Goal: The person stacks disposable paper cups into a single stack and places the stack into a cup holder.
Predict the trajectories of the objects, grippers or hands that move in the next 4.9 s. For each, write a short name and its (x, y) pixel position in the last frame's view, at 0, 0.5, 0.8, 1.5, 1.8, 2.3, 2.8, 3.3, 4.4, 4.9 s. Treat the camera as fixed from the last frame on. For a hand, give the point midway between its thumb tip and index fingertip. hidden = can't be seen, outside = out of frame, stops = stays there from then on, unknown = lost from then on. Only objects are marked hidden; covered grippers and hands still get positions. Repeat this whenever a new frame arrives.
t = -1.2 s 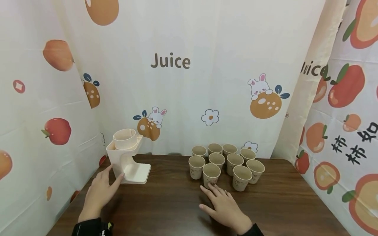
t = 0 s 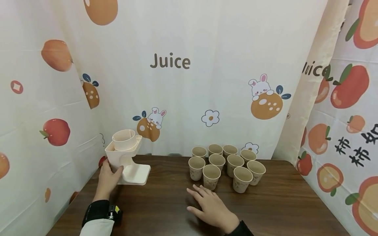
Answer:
white plastic cup holder: (125, 158) (125, 158) (126, 159) (128, 160) (129, 161) (134, 164) (138, 167) (142, 170) (145, 173) (145, 173)
left hand: (112, 163) (112, 164) (113, 164) (115, 167) (117, 168) (121, 171) (126, 174) (130, 177) (133, 185) (135, 189)
right hand: (187, 200) (187, 201) (189, 201) (200, 200) (205, 201) (211, 199) (215, 198) (218, 197) (220, 194) (224, 189)

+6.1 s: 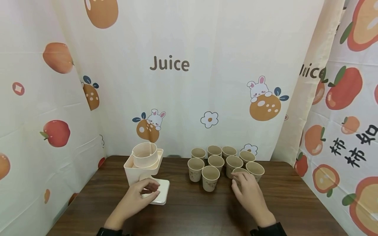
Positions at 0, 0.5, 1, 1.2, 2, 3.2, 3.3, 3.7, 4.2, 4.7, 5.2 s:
brown paper cup: (240, 176) (240, 176) (238, 179) (238, 179) (237, 182) (224, 194) (222, 195) (216, 197) (211, 200) (205, 204) (203, 203)
left hand: (159, 191) (169, 193) (182, 196) (185, 198) (192, 201) (199, 200) (200, 200) (204, 201) (207, 203) stops
right hand: (234, 179) (236, 175) (234, 174) (234, 174) (233, 175) (218, 190) (216, 191) (208, 195) (203, 198) (198, 203) (195, 203)

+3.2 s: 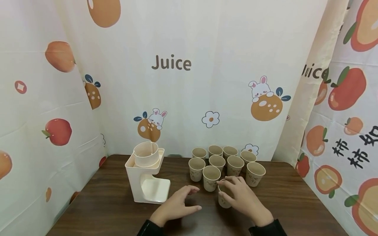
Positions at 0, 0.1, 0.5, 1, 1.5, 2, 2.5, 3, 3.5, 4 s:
brown paper cup: (226, 194) (224, 195) (217, 197) (212, 200) (206, 204) stops
left hand: (200, 200) (201, 200) (204, 201) (208, 203) (212, 202) (210, 203) stops
right hand: (219, 190) (217, 191) (209, 195) (204, 198) (199, 202) (196, 203) (197, 199) (205, 185) (206, 177) (204, 174)

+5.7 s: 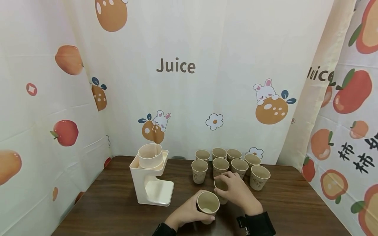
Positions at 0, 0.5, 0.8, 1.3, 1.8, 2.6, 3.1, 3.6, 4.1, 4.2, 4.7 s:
brown paper cup: (222, 190) (222, 191) (223, 191) (223, 187) (224, 183) (214, 187) (210, 196) (209, 199) (208, 202) stops
right hand: (215, 187) (216, 188) (216, 188) (217, 184) (220, 178) (209, 186) (203, 194) (201, 199) (201, 205) (201, 205) (199, 209)

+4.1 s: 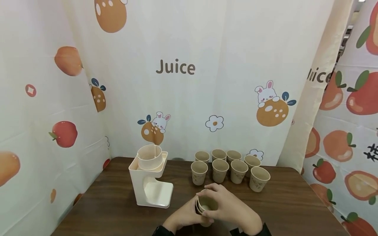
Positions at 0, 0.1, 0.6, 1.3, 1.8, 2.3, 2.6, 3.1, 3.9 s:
right hand: (201, 206) (201, 207) (199, 211) (198, 209) (214, 194) (235, 182) (243, 178) (251, 176) (254, 174)

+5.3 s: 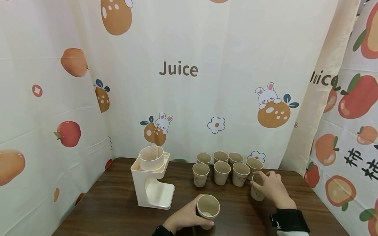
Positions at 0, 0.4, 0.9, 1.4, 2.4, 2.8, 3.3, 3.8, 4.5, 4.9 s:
brown paper cup: (258, 187) (257, 191) (253, 192) (247, 192) (239, 191) (233, 188) (218, 193) (213, 195) (208, 200) (206, 203)
right hand: (253, 179) (252, 183) (246, 184) (240, 185) (234, 183) (228, 184) (212, 190) (205, 194) (199, 200) (198, 204)

